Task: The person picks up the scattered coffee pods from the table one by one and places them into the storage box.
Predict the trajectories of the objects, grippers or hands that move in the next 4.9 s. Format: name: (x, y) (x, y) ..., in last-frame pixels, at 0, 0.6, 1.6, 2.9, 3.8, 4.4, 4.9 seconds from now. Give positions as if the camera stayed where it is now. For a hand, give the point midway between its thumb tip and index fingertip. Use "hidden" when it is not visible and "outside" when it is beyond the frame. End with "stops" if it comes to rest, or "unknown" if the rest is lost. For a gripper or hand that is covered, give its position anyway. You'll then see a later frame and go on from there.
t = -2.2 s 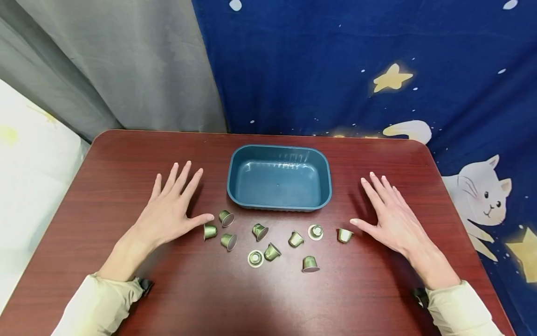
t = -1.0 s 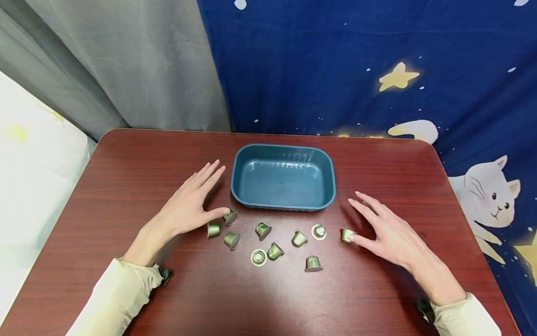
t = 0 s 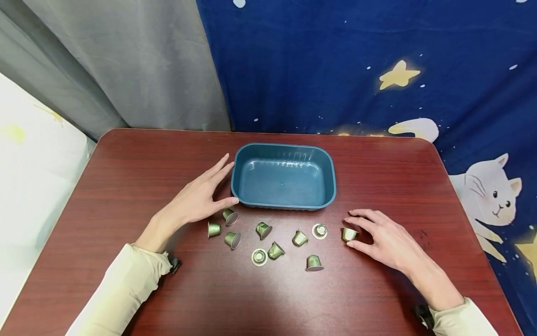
green coffee pod: (349, 234) (349, 234) (349, 228) (341, 207) (330, 193) (324, 186) (317, 181)
right hand: (343, 232) (343, 236) (344, 231) (334, 208) (323, 194) (316, 188) (309, 183)

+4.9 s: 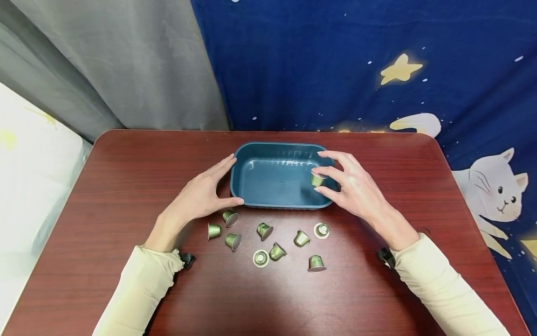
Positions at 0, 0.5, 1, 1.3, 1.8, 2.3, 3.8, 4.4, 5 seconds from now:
green coffee pod: (318, 180) (305, 179) (296, 176) (293, 177) (286, 176) (284, 173) stops
right hand: (310, 182) (297, 181) (289, 178) (285, 179) (279, 177) (277, 174) stops

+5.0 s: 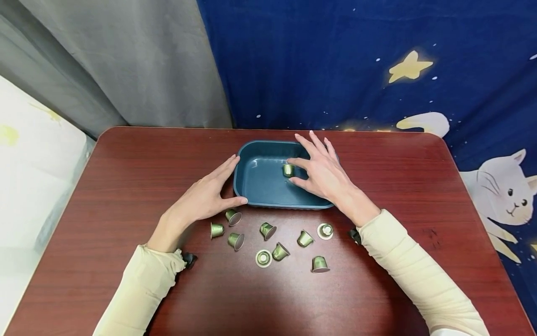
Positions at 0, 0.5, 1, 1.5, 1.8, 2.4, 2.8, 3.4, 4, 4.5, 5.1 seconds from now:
right hand: (284, 172) (290, 171) (292, 174) (298, 177) (303, 178) (314, 184) (319, 191) (329, 196) (341, 202) (341, 213) (332, 225)

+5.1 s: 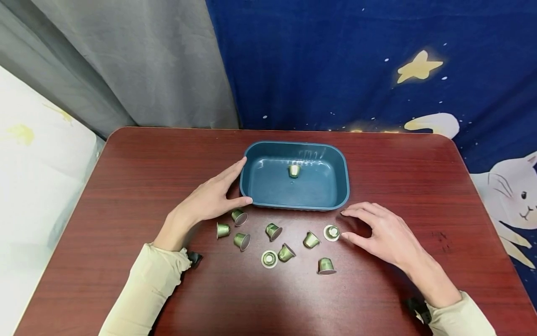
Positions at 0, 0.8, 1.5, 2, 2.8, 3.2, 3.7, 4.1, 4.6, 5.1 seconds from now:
green coffee pod: (332, 232) (332, 232) (332, 234) (336, 232) (348, 227) (353, 221) (353, 215) (353, 206) (350, 201) (343, 196)
right hand: (339, 226) (328, 234) (327, 236) (331, 234) (343, 231) (349, 223) (350, 217) (348, 209) (347, 204) (340, 199)

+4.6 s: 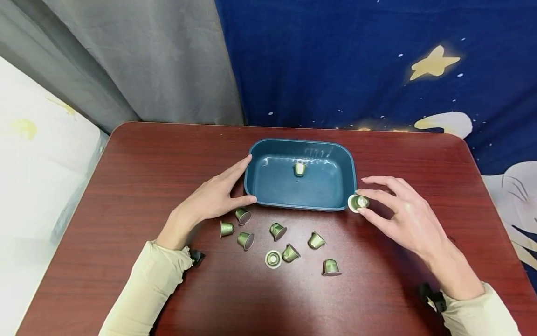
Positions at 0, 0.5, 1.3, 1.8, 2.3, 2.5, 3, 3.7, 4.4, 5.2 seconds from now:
green coffee pod: (358, 203) (351, 197) (340, 193) (333, 192) (327, 191) (324, 192) (324, 190) (322, 190) stops
right hand: (354, 205) (348, 200) (336, 195) (328, 193) (321, 193) (319, 193) stops

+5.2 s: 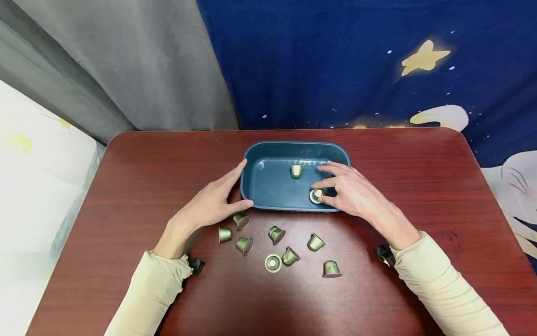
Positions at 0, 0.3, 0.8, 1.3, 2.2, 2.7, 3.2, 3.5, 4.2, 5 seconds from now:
right hand: (313, 194) (313, 193) (312, 192) (311, 185) (309, 200) (312, 213) (314, 224) (315, 230) (315, 241) (316, 244)

